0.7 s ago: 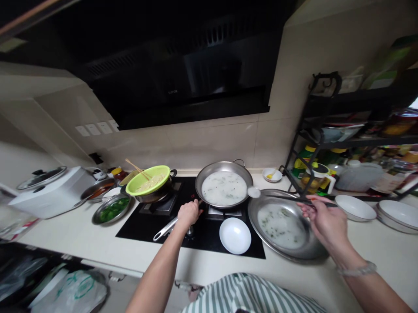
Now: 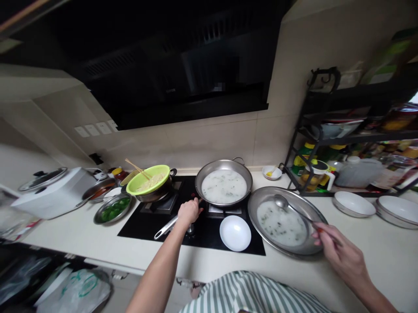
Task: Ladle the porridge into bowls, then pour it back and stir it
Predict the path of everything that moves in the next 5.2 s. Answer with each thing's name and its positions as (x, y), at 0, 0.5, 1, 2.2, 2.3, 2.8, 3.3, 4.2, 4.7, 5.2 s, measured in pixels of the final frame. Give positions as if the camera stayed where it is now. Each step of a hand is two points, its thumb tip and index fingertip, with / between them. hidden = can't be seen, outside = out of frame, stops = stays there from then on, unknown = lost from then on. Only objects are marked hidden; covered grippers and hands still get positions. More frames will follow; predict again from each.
metal ladle with dark handle: (301, 215) (254, 190) (251, 191) (260, 189) (270, 191) (301, 217) (308, 217) (243, 193) (249, 191) (251, 191)
right hand: (320, 232)/(317, 225) (270, 193)/(269, 191) (265, 186)/(266, 187) (279, 186)/(281, 186) (292, 189)/(293, 188) (322, 230)/(319, 224) (331, 224)/(335, 223) (255, 189)/(255, 190) (264, 186)/(266, 187) (267, 187)/(268, 188)

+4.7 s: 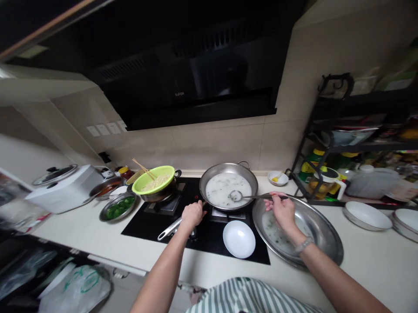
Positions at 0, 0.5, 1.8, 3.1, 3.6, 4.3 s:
metal ladle with dark handle: (255, 197) (256, 197) (262, 196) (273, 201) (255, 199) (259, 199)
right hand: (270, 192)/(272, 193) (273, 193)/(274, 194) (280, 194)/(282, 193) (291, 204)/(289, 201) (269, 195)/(269, 196) (275, 194)/(277, 195)

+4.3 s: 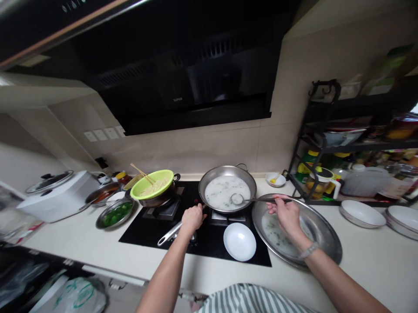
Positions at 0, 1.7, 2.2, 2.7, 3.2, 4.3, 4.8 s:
metal ladle with dark handle: (257, 200) (310, 218) (252, 199) (252, 199) (257, 199) stops
right hand: (273, 195)/(275, 196) (336, 229)/(332, 226) (265, 200)/(262, 199) (266, 195)/(265, 196) (273, 196)/(273, 196) stops

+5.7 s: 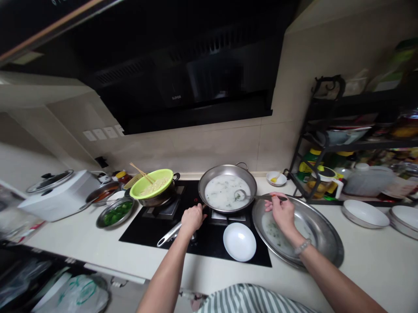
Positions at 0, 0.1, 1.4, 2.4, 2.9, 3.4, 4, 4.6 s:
metal ladle with dark handle: (257, 197) (257, 196) (280, 198) (313, 224) (253, 199) (252, 200) (254, 199) (256, 199)
right hand: (271, 194)/(271, 195) (271, 194)/(271, 195) (301, 197)/(301, 195) (343, 236)/(346, 236) (268, 200)/(266, 199) (266, 194)/(266, 196) (270, 195)/(270, 196) (272, 196)/(273, 196)

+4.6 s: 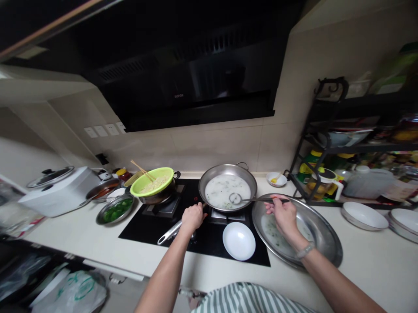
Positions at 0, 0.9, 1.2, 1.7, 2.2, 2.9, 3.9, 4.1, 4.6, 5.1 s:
metal ladle with dark handle: (256, 199) (294, 206) (317, 224) (301, 205) (247, 202) (256, 198) (266, 200) (287, 204) (307, 227) (267, 199)
right hand: (272, 196)/(273, 196) (319, 208)/(319, 207) (341, 230)/(340, 228) (327, 217)/(325, 214) (258, 202)/(256, 201) (272, 195)/(273, 195) (287, 199)/(288, 198) (313, 207)/(314, 205) (320, 254)/(317, 244) (289, 205)/(287, 203)

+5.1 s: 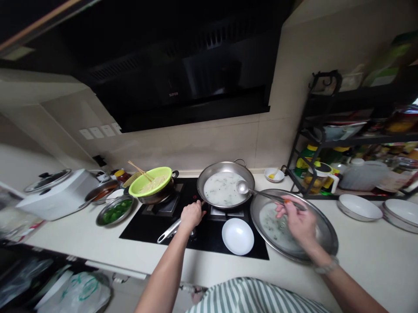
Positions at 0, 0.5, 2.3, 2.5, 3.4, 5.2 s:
metal ladle with dark handle: (264, 195) (249, 194) hidden (305, 222) (249, 190) (303, 223)
right hand: (285, 200)/(283, 197) (262, 191)/(261, 192) unknown

